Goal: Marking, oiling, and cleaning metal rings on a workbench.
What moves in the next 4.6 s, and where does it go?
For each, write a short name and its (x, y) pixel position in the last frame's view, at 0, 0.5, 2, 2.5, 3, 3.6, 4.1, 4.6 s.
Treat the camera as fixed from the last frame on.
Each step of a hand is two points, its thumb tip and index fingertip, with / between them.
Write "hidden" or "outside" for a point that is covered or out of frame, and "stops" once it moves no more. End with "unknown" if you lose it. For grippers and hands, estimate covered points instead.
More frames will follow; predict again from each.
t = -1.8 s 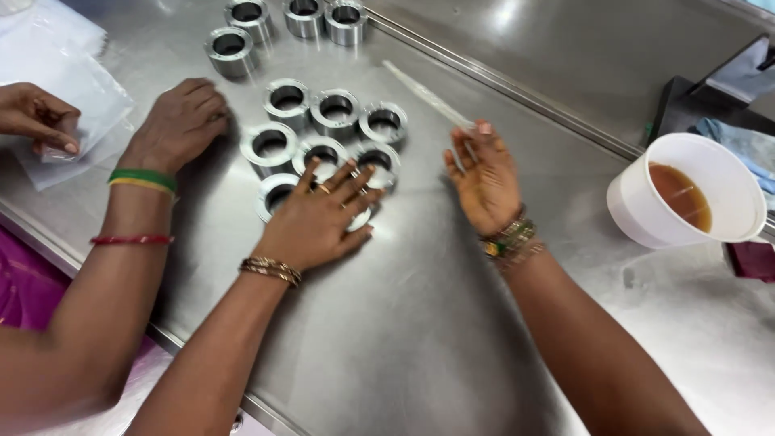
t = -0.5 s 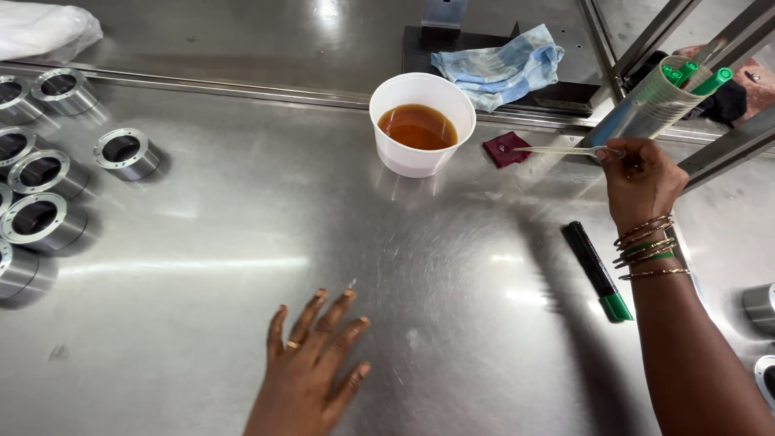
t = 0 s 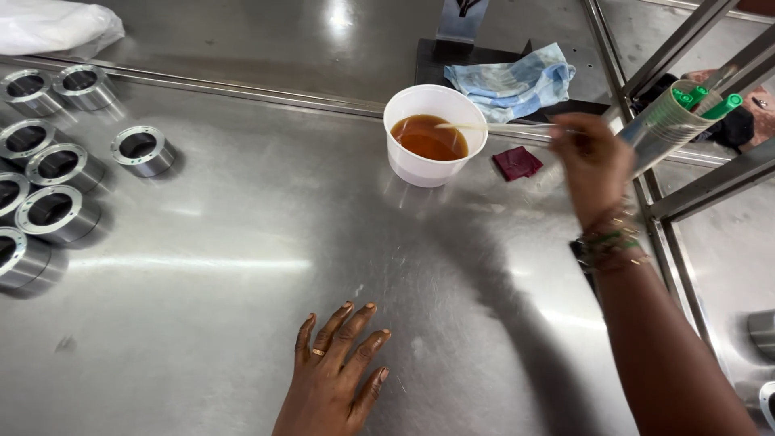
clear plastic dropper: (509, 128) (471, 139) (606, 132) stops
machined metal ring: hidden hidden outside outside outside outside (493, 299) (458, 287)
machined metal ring: hidden hidden outside outside outside outside (509, 372) (462, 354)
machined metal ring: hidden hidden outside outside outside outside outside (728, 317)
machined metal ring: hidden hidden outside outside outside outside outside (729, 382)
left hand: (384, 370)/(383, 336) (373, 369)/(372, 336) (386, 348)/(378, 328) outside outside outside (504, 352)/(537, 332) (452, 335)/(487, 324)
right hand: (558, 131)/(563, 122) (494, 129)/(503, 123) outside outside outside outside outside unknown

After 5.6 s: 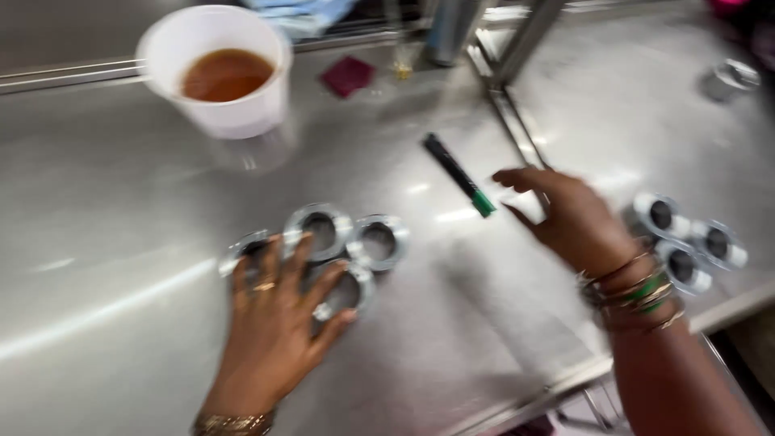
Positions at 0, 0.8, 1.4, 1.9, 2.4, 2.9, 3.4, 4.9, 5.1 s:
black marker with green end: (454, 171) (454, 171) (454, 171) (454, 171) (439, 167) (456, 282) (461, 189) (424, 246) (411, 254)
green marker cap: (482, 203) (482, 203) (482, 203) (482, 203) (456, 269) (428, 342) (392, 331) (325, 324) (291, 313)
machined metal ring: (317, 231) (317, 231) (303, 239) (312, 239) (306, 241) stops
machined metal ring: (377, 242) (377, 242) (364, 224) (336, 188) stops
machined metal ring: (659, 217) (661, 216) (579, 213) (392, 231) (363, 230) stops
machined metal ring: (719, 246) (708, 232) (629, 223) (444, 240) (418, 238) stops
machined metal ring: (682, 268) (676, 268) (604, 287) (409, 289) (383, 287) stops
left hand: (351, 311)/(343, 262) (336, 302)/(362, 251) (393, 264)/(393, 230) (381, 267)/(360, 214) (389, 318)/(373, 275) (437, 345)/(405, 339) (392, 329)/(383, 368) (341, 316)/(345, 344) (302, 305)/(304, 340)
right hand: (503, 213)/(494, 180) (685, 260)/(672, 224) (624, 264)/(606, 229) (427, 267)/(409, 249) (454, 191)/(460, 169) (441, 301)/(430, 313) (419, 205)/(429, 203) (407, 254)/(406, 243) (388, 265)/(390, 250)

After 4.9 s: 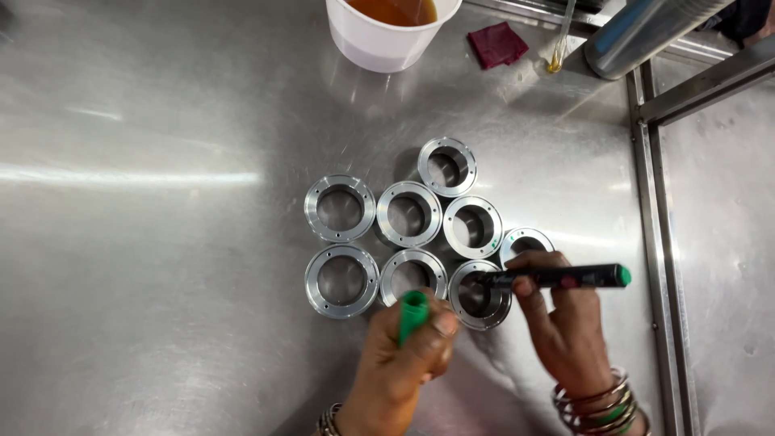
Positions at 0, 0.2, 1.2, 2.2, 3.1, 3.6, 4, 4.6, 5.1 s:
black marker with green end: (557, 277) (542, 281) (528, 162) (494, 248) (407, 303) (418, 219) (461, 196) (579, 284) (577, 271)
green marker cap: (413, 315) (385, 290) (368, 296) (266, 274) (189, 277) (185, 281) (251, 282) (410, 309) (483, 313)
left hand: (459, 324)/(443, 351) (417, 293)/(399, 328) (399, 296)/(390, 325) (307, 267)/(314, 308) (230, 257)/(253, 299) (228, 260)/(249, 303) (307, 263)/(302, 291) (412, 305)/(395, 301) (472, 332)/(455, 307)
right hand: (519, 273)/(519, 260) (496, 278)/(502, 262) (502, 163)/(511, 156) (469, 244)/(474, 232) (383, 308)/(393, 285) (395, 224)/(405, 207) (437, 201)/(435, 191) (542, 289)/(510, 268) (574, 269)/(535, 261)

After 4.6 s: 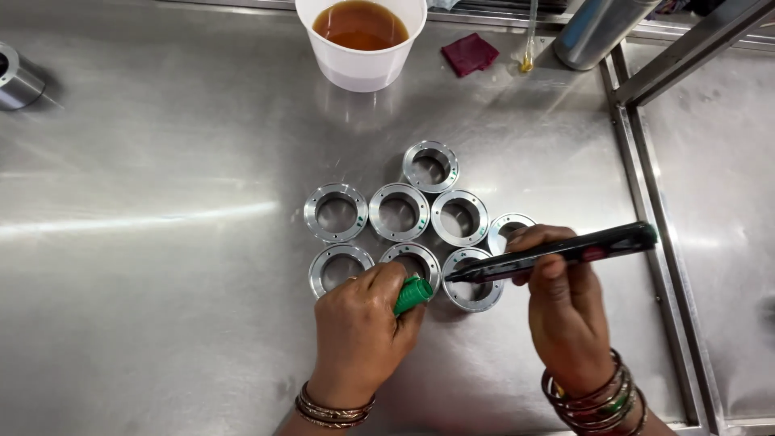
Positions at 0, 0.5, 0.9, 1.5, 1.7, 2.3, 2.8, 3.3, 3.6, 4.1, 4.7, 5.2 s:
clear plastic dropper: (532, 34) (532, 34) (532, 34) outside (522, 84) (417, 221) (412, 221) (433, 191) (431, 191) (402, 187) (375, 189) (402, 226)
black marker with green end: (557, 253) (559, 247) (611, 165) (595, 169) (589, 170) (568, 175) stops
green marker cap: (413, 294) (482, 293) (645, 214) (622, 214) (613, 214) (584, 215) stops
left hand: (420, 295)/(403, 292) (477, 315)/(458, 292) (418, 286)/(401, 265) (366, 264)/(348, 257) (347, 261)/(332, 253) (317, 267)/(304, 258) (311, 269)/(300, 261) (314, 270)/(304, 262) (314, 269)/(303, 260) (307, 271)/(299, 263) (295, 274)/(284, 265) (289, 271)/(280, 265)
right hand: (536, 267)/(507, 252) (570, 248)/(535, 245) (579, 120)/(594, 119) (557, 42)/(550, 46) (576, 128)/(556, 120) (472, 227)/(475, 209) (467, 224)/(472, 205) (485, 194)/(494, 178) (483, 193)/(493, 178) (459, 186)/(466, 172) (427, 187)/(435, 173) (456, 218)/(463, 202)

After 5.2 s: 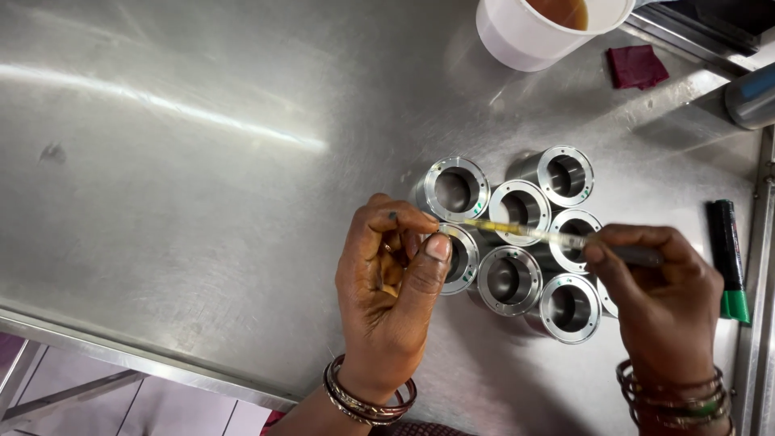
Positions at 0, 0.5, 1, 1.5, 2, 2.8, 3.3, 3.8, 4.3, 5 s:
clear plastic dropper: (551, 237) (542, 250) (526, 292) (573, 287) (601, 281) (637, 309) (618, 329) (611, 318) (601, 259) (639, 247)
left hand: (441, 244)/(429, 232) (442, 240)/(434, 231) (447, 233)/(437, 228) (446, 234)/(436, 225) (444, 230)/(433, 225) (446, 229)/(433, 222) (450, 229)/(438, 222) (447, 229)/(435, 222) (437, 233)/(423, 222) (437, 238)/(424, 224)
right hand: (589, 246)/(601, 232) (587, 265)/(597, 251) (567, 304)/(576, 287) (619, 302)/(629, 289) (645, 298)/(657, 297) (683, 327)/(696, 333) (666, 347)/(677, 346) (656, 336)/(663, 334) (644, 273)/(657, 266) (677, 258)/(695, 255)

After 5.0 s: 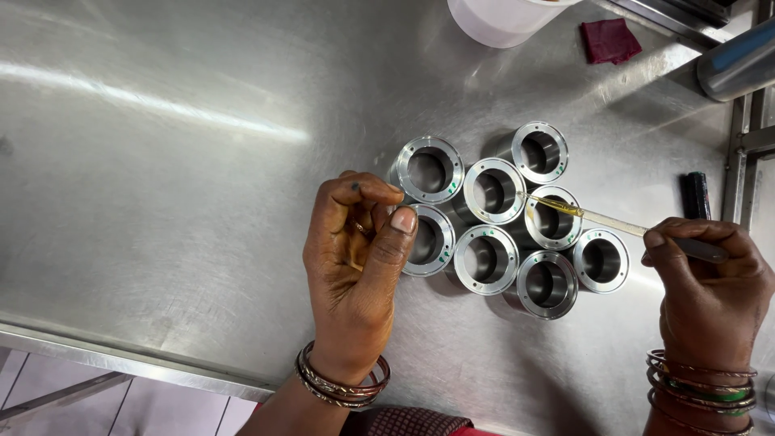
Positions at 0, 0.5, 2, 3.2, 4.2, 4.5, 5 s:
clear plastic dropper: (618, 225) (625, 215) (638, 170) (647, 236) (670, 248) (659, 284) (658, 282)
right hand: (654, 235)/(672, 230) (658, 223)/(672, 226) (677, 177)/(699, 175) (690, 248)/(705, 249) (716, 265)/(733, 272) (705, 297)/(720, 308) (709, 295)/(723, 302)

